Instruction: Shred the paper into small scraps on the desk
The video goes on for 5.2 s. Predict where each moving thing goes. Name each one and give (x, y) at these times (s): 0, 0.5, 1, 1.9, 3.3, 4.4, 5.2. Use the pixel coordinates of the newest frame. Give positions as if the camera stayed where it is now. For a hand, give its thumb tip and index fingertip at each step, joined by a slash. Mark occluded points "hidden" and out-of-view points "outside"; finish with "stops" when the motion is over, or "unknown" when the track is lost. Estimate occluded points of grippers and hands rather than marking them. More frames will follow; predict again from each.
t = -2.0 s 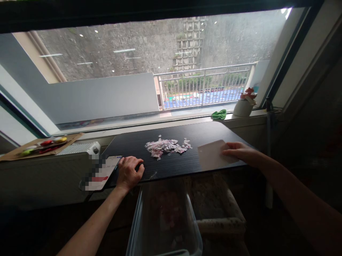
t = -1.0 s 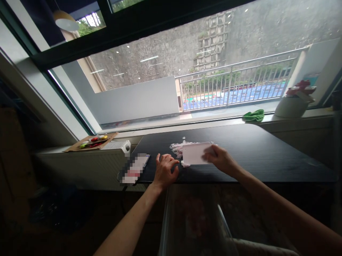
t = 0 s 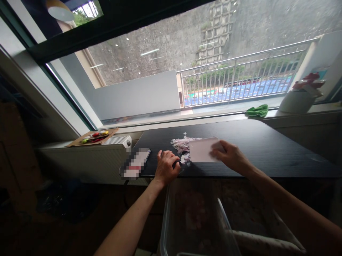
white plastic scraper: (204, 151) (206, 152) (205, 157) (204, 157) (198, 156) (198, 155) (202, 150)
left hand: (178, 163)/(180, 161) (173, 159)/(176, 158) (174, 159)/(177, 158) (174, 160)/(177, 158) (168, 156)/(173, 153) (173, 159)/(176, 161) (173, 160)/(176, 161)
right hand: (212, 151)/(213, 151) (215, 153)/(214, 152) (213, 156)/(211, 155) (210, 157)/(208, 154) (205, 157)/(207, 155) (207, 154)/(207, 153) (209, 152)/(209, 151)

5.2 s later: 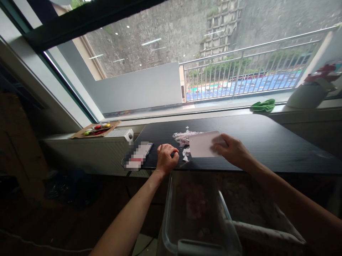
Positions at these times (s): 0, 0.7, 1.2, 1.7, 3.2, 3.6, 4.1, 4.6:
white plastic scraper: (205, 144) (206, 143) (204, 150) (207, 150) (223, 153) (216, 157) (211, 152) (207, 156)
left hand: (175, 154)/(178, 155) (176, 154)/(179, 156) (176, 154)/(179, 156) (176, 154)/(179, 156) (188, 166)/(190, 163) (189, 171)/(191, 164) (184, 171)/(186, 163) (180, 171)/(182, 168)
right hand: (211, 147)/(212, 146) (214, 147)/(213, 146) (215, 150)/(215, 150) (215, 151)/(217, 151) (232, 154)/(231, 152) (223, 158)/(222, 156) (219, 154)/(219, 152) (215, 155)/(214, 154)

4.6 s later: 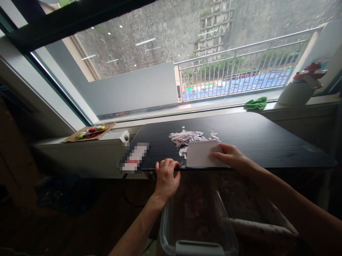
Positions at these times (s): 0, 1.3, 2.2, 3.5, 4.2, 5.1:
white plastic scraper: (203, 154) (208, 141) (216, 144) (226, 146) (230, 149) (221, 138)
left hand: (177, 171)/(179, 167) (176, 172)/(180, 167) (174, 165)/(178, 162) (170, 152)/(171, 151) stops
right hand: (211, 153)/(210, 152) (213, 146)/(214, 144) (225, 146)/(226, 145) (233, 148)/(233, 142) (240, 152)/(236, 146) (229, 140)/(230, 136)

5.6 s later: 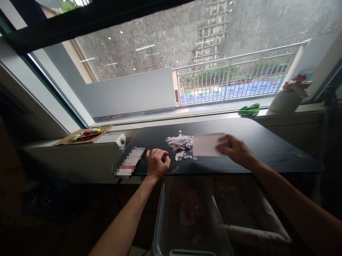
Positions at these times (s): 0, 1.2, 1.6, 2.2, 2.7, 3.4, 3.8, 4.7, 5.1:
white plastic scraper: (209, 144) (210, 147) (208, 152) (195, 156) (206, 158) (196, 157) (192, 158) (206, 149) (202, 152)
left hand: (166, 157)/(168, 157) (167, 157)/(168, 157) (167, 157)/(168, 157) (167, 158)/(168, 157) (169, 162)/(171, 163) (172, 165)/(172, 166) stops
right hand: (217, 147)/(218, 144) (219, 150)/(220, 148) (216, 154)/(219, 153) (202, 157)/(204, 154) (216, 159)/(216, 156) (203, 158)/(205, 155) (200, 159)/(202, 156) (214, 151)/(215, 148) (210, 153)/(212, 151)

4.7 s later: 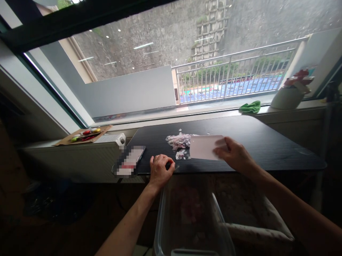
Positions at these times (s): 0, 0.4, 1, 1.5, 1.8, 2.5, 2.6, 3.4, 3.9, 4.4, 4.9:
white plastic scraper: (206, 147) (203, 150) (201, 146) (194, 148) (193, 147) (199, 155) (200, 156) (199, 156) (198, 157) (199, 156) (195, 158)
right hand: (214, 148)/(216, 146) (211, 151)/(213, 149) (209, 149)/(211, 146) (203, 150)/(204, 146) (203, 149)/(204, 146) (206, 156)/(206, 153) (206, 157)/(206, 154) (206, 157)/(205, 153) (205, 157)/(205, 153) (206, 157)/(206, 153) (202, 158)/(203, 153)

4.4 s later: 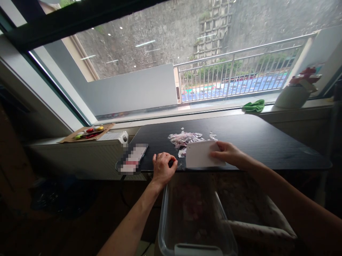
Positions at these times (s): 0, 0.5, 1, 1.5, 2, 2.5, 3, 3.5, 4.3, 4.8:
white plastic scraper: (202, 154) (198, 156) (193, 143) (194, 144) (201, 144) (195, 143) (192, 145) (197, 145) stops
right hand: (209, 155)/(209, 151) (205, 156)/(206, 152) (203, 145)/(204, 142) (205, 146)/(203, 143) (210, 145)/(209, 142) (203, 144)/(202, 142) (203, 146)/(205, 145) (207, 146)/(210, 145) (204, 147)/(206, 146) (207, 147)/(210, 146)

